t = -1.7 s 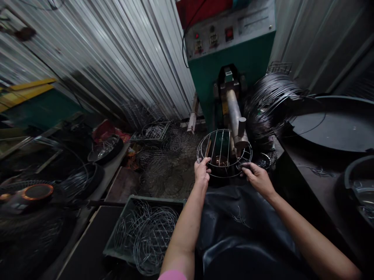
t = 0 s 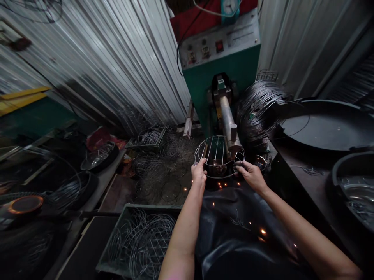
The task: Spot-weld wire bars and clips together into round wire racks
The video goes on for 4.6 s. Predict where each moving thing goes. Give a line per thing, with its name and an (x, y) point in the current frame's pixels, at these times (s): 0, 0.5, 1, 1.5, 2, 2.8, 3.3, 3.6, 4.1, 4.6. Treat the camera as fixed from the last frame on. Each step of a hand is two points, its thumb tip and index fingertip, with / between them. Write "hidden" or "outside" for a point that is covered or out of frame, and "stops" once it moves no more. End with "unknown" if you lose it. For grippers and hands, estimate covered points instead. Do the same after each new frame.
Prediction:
left hand: (206, 158)/(201, 163) (202, 155)/(200, 161) (202, 155)/(199, 162) (203, 159)/(200, 166) (202, 157)/(198, 164) (203, 158)/(199, 165) (203, 157)/(201, 165) (203, 150)/(200, 155) (200, 158)/(195, 162) (204, 158)/(196, 158)
right hand: (236, 165)/(234, 165) (260, 189)/(256, 186) (258, 196)/(255, 192) (236, 170)/(235, 168) (235, 165)/(235, 166) (235, 167)/(234, 168) (237, 165)/(236, 165) (260, 188)/(259, 187) (244, 173)/(241, 170) (234, 169)/(232, 169)

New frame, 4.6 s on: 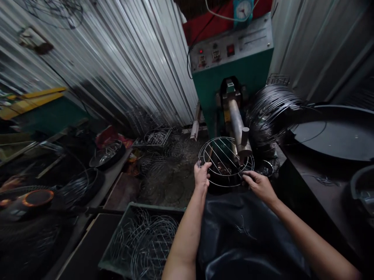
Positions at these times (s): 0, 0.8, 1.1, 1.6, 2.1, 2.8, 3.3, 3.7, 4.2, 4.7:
right hand: (242, 175)/(240, 175) (244, 173)/(241, 173) (243, 171)/(241, 171) (253, 194)/(251, 190) (245, 223)/(243, 225) (251, 243)/(247, 243) (249, 245)/(250, 249) (250, 183)/(246, 182) (243, 172)/(242, 172) (243, 172)/(243, 173)

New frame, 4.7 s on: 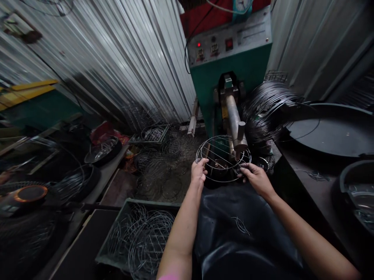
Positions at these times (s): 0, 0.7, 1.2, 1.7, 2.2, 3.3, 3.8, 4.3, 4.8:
left hand: (208, 159)/(202, 161) (208, 158)/(202, 160) (207, 154)/(204, 160) (207, 158)/(200, 162) (211, 158)/(204, 161) (212, 156)/(203, 157) stops
right hand: (239, 166)/(239, 167) (238, 165)/(238, 166) (249, 169)/(246, 168) (235, 176)/(232, 173) (251, 170)/(248, 169) (238, 169)/(236, 169) (239, 166)/(237, 167) (240, 166)/(237, 167) (246, 173)/(253, 166)

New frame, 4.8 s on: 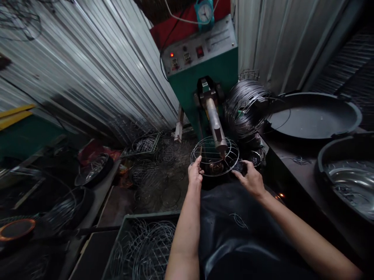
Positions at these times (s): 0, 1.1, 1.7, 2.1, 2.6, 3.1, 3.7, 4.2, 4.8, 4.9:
small bent wire clips: hidden hidden (240, 220) (254, 220) (239, 171) (226, 164) (228, 164) hidden hidden hidden
left hand: (202, 156)/(197, 164) (199, 160)/(197, 169) (187, 157)/(191, 162) (196, 158)/(194, 162) (196, 163)/(192, 165) (196, 162)/(190, 163) (198, 161)/(194, 162) (199, 160)/(195, 162) stops
right hand: (233, 169)/(240, 161) (242, 227)/(240, 232) (240, 227)/(244, 234) (255, 218)/(256, 222) (239, 174)/(237, 172) (226, 166)/(225, 166) (226, 167)/(225, 167) (225, 163)/(225, 164) (218, 171)/(219, 171) (220, 169)/(221, 169)

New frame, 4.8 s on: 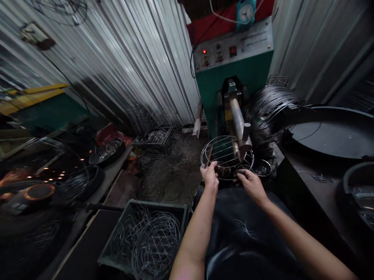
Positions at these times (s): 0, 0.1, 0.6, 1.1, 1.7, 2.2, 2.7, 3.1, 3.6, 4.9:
left hand: (216, 161)/(210, 163) (217, 160)/(210, 162) (218, 158)/(211, 160) (221, 158)/(215, 161) (210, 154)/(212, 160) (216, 154)/(212, 158) (217, 153)/(213, 155) (217, 157)/(212, 158) (216, 159)/(211, 161) (217, 159)/(208, 159)
right hand: (235, 172)/(235, 172) (237, 171)/(237, 171) (241, 167)/(239, 167) (243, 168)/(241, 168) (245, 191)/(244, 188) (250, 230)/(247, 230) (251, 230)/(249, 231) (269, 228)/(263, 227) (274, 223)/(273, 227) (242, 169)/(242, 171)

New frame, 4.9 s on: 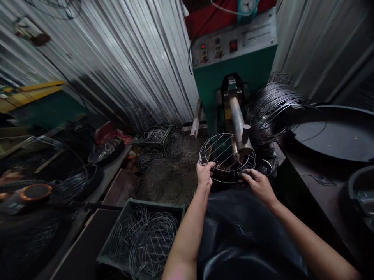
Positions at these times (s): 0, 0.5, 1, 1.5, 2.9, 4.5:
right hand: (241, 172)/(241, 174) (242, 170)/(241, 171) (252, 172)/(249, 171) (247, 183)/(242, 180) (241, 167)/(240, 168) (242, 170)/(238, 169)

